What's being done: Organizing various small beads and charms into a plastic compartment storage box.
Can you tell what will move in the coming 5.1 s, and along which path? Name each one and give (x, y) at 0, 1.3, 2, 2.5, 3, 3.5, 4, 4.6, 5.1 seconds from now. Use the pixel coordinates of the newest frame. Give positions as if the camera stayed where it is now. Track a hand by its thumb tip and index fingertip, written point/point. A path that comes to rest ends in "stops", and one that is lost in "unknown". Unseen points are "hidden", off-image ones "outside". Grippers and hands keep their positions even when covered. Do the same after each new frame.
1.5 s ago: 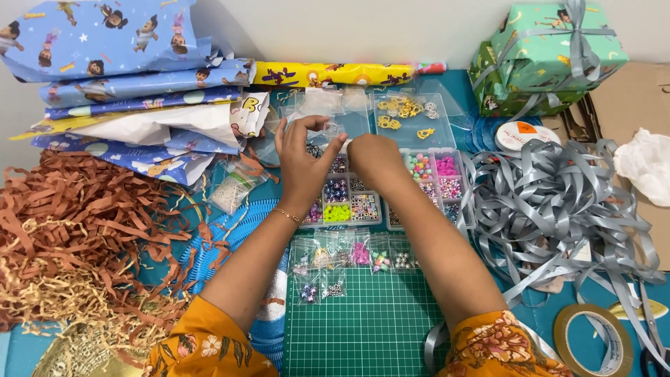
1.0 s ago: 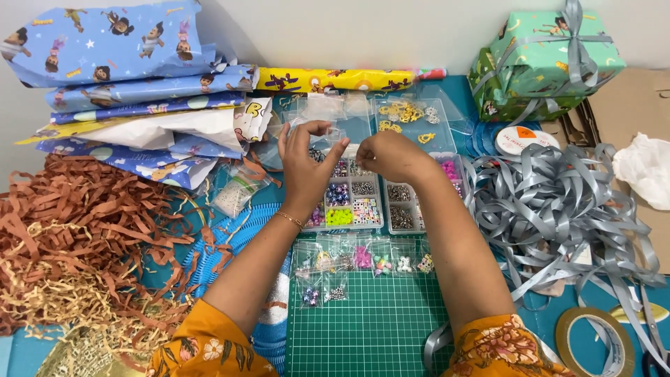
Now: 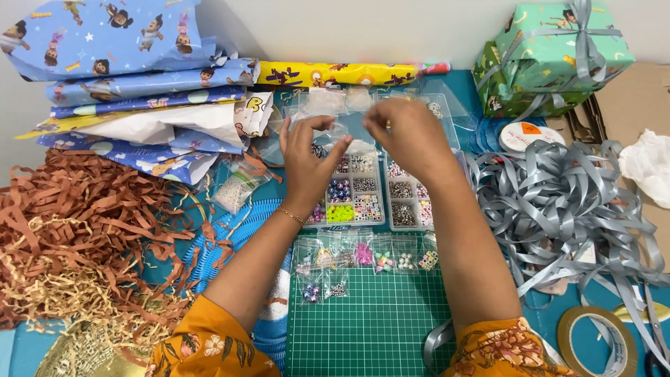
right hand: (371, 128)/(369, 122) (357, 126)/(359, 121) (377, 156)/(377, 161) (378, 156)/(379, 163) (377, 157)/(378, 164) (366, 161)/(373, 161) (359, 161)/(366, 163) (372, 162)/(375, 164) (355, 135)/(352, 133)

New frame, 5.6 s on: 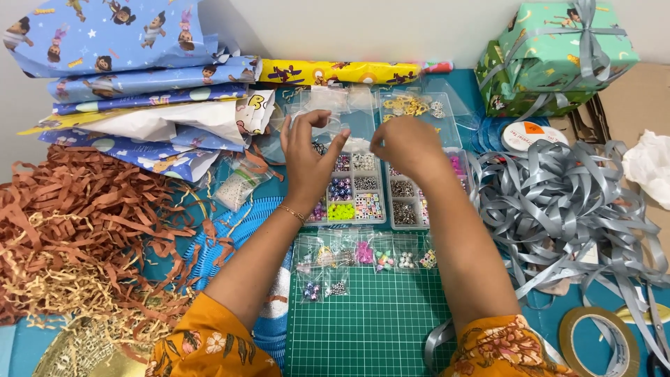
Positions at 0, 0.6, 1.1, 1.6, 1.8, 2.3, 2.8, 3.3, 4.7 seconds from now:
left hand: (345, 128)/(329, 115) (350, 131)/(332, 118) (352, 133)/(334, 120) (351, 133)/(334, 119) (350, 133)/(334, 120) (350, 132)/(334, 119) (351, 133)/(333, 120) (351, 133)/(333, 120) (355, 140)/(343, 122)
right hand: (377, 148)/(373, 147) (375, 158)/(377, 164) (379, 155)/(381, 162) (366, 157)/(369, 162) (363, 159)/(364, 160) (358, 158)/(364, 159) (357, 157)/(364, 160) (356, 155)/(364, 160) (355, 131)/(353, 130)

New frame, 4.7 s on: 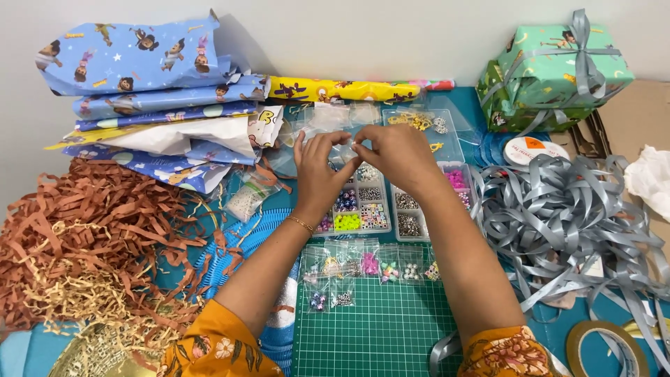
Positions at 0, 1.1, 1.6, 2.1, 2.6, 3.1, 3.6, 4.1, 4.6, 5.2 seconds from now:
small clear zip bag for white beads: (342, 152) (347, 154) (345, 151) (345, 151) (352, 153) (380, 167) (406, 189) (367, 272) (362, 287) (362, 287)
left hand: (362, 154)/(349, 137) (366, 158)/(352, 139) (364, 153)/(348, 136) (363, 152)/(348, 137) (370, 157)/(353, 137) (385, 170)/(380, 162) (410, 190)/(401, 188) (352, 227)/(347, 202) (284, 172)/(282, 155) (307, 193)/(308, 188)
right hand: (361, 146)/(359, 144) (364, 143)/(360, 142) (374, 171)/(380, 181) (380, 173)/(390, 186) (377, 141)/(378, 133) (389, 167)/(388, 166) (413, 200)/(411, 197) (374, 275)/(376, 279) (391, 272)/(391, 257) (394, 237)/(391, 234)

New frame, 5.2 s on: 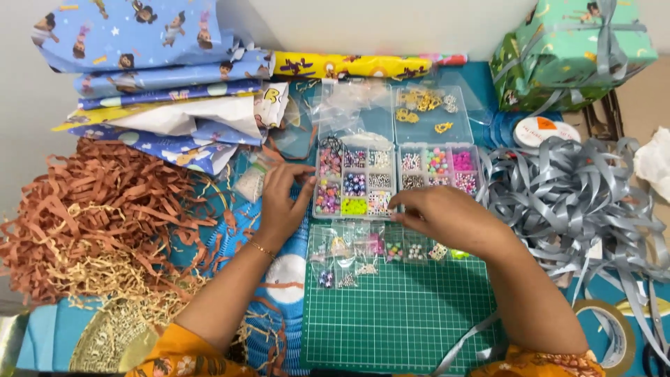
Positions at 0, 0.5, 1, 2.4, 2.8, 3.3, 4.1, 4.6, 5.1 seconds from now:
small clear zip bag: hidden hidden (352, 119) (368, 177) (355, 179) (356, 183) (355, 180) (355, 182) (349, 184)
left hand: (312, 175)/(314, 170) (308, 173)/(309, 166) (307, 174)/(307, 166) (356, 183)/(354, 175) (353, 189)/(345, 175) (348, 186)/(354, 178) (354, 184)/(348, 188) (361, 190)/(357, 172) (352, 186)/(351, 170)
right hand: (398, 220)/(395, 217) (347, 158)/(351, 155) (360, 122)/(358, 121) (385, 167)/(380, 161) (371, 183)/(367, 174) (364, 189)/(359, 184) (363, 179)/(369, 183) (358, 186)/(361, 190) (352, 193)/(352, 190)

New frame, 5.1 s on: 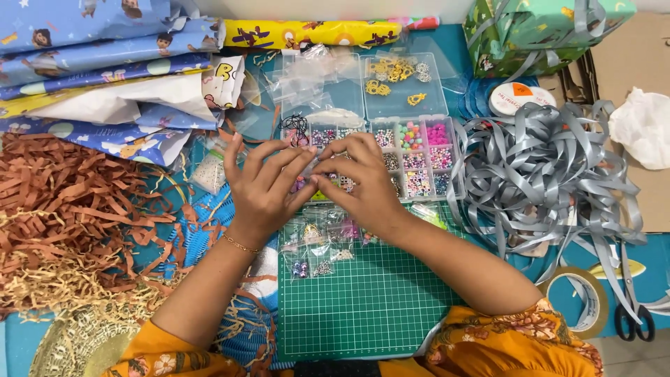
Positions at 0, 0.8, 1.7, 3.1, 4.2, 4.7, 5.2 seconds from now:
small clear zip bag: (312, 168) (316, 169) (321, 174) (290, 154) (299, 162) stops
left hand: (316, 169)/(312, 151) (324, 169)/(317, 153) (330, 176)/(326, 154) (305, 157)/(287, 140) (317, 169)/(297, 147) stops
right hand: (315, 177)/(315, 174) (320, 182)/(317, 177) (325, 185)/(325, 175) (476, 129)/(472, 103) (448, 139)/(438, 115) (410, 156)/(408, 156) (395, 161)/(395, 160)

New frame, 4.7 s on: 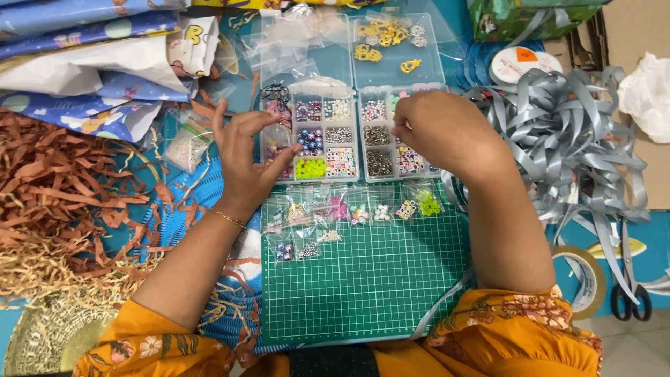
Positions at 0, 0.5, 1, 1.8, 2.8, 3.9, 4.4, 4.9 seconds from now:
small clear zip bag: (278, 137) (280, 137) (269, 124) (262, 120) (253, 111) (291, 141) (266, 120) (227, 107)
left hand: (300, 140)/(277, 118) (304, 142)/(280, 119) (286, 132)/(261, 108) (277, 124)/(253, 106) (264, 115)/(246, 96) (303, 145)/(291, 122) (287, 126)/(260, 104) (245, 112)/(226, 92)
right hand: (405, 129)/(402, 129) (389, 135)/(388, 134) (411, 128)/(413, 127) (364, 155)/(356, 147) (325, 167)/(323, 156) (291, 158)/(295, 138) (380, 82)/(376, 62) (533, 29)/(520, 19)

